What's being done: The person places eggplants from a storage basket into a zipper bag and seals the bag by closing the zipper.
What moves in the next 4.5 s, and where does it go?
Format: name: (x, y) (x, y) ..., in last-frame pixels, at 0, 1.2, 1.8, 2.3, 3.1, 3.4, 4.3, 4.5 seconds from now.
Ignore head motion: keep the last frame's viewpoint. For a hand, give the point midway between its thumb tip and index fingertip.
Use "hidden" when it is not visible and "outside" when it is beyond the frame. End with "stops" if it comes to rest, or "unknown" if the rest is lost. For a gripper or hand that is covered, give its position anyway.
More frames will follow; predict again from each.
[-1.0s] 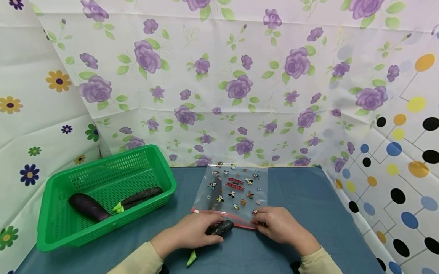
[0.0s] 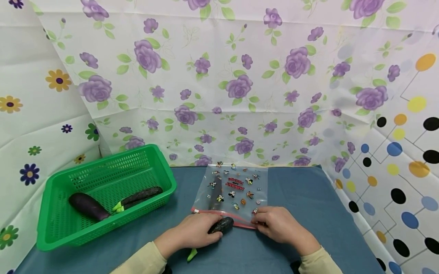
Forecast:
slim dark eggplant with bright green stem: (213, 231) (214, 229) (215, 227) (214, 224) (215, 221) stops
left hand: (220, 229) (219, 225) (216, 226) (213, 226) stops

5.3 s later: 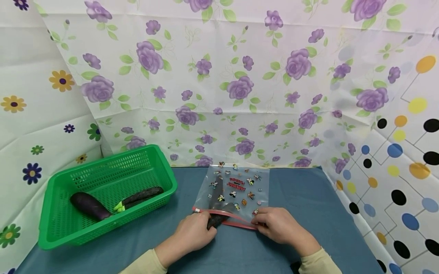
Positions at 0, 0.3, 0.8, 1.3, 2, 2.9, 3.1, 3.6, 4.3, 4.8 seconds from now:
slim dark eggplant with bright green stem: (219, 216) (220, 215) (221, 214) (223, 213) (223, 211) (224, 212) (225, 211) (225, 210) stops

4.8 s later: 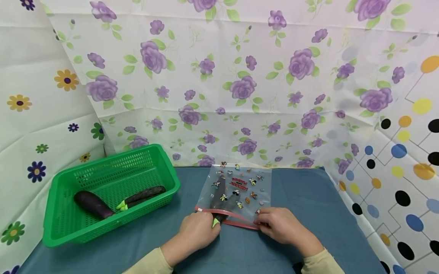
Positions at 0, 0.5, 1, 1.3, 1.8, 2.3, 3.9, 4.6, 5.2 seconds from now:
slim dark eggplant with bright green stem: (228, 207) (228, 206) (228, 204) (228, 204) (229, 203) (229, 200) (230, 194) stops
left hand: (212, 226) (213, 225) (214, 223) (215, 223) (216, 222) (216, 220) (215, 218) stops

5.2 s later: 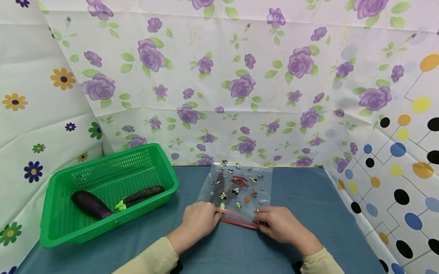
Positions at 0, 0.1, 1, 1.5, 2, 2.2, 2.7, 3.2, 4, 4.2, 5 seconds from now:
left hand: (213, 215) (213, 214) (215, 211) (215, 204) (212, 194) (210, 188) (203, 176) (194, 169) (182, 162) (178, 158) (166, 149)

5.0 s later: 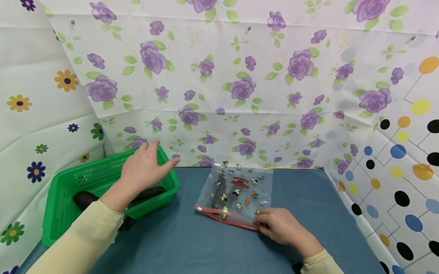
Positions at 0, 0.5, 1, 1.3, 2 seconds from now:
left hand: (168, 150) (160, 143) (151, 140) (144, 140) (134, 149)

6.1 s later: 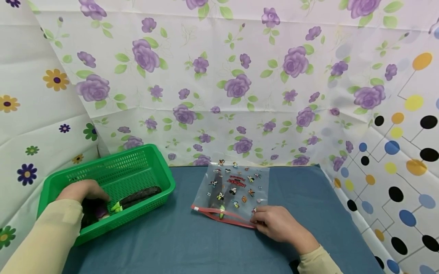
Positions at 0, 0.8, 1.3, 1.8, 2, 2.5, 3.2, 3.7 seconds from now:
plump purple eggplant: hidden hidden (100, 197) (103, 189) (104, 186) (107, 181) (111, 173) (115, 166)

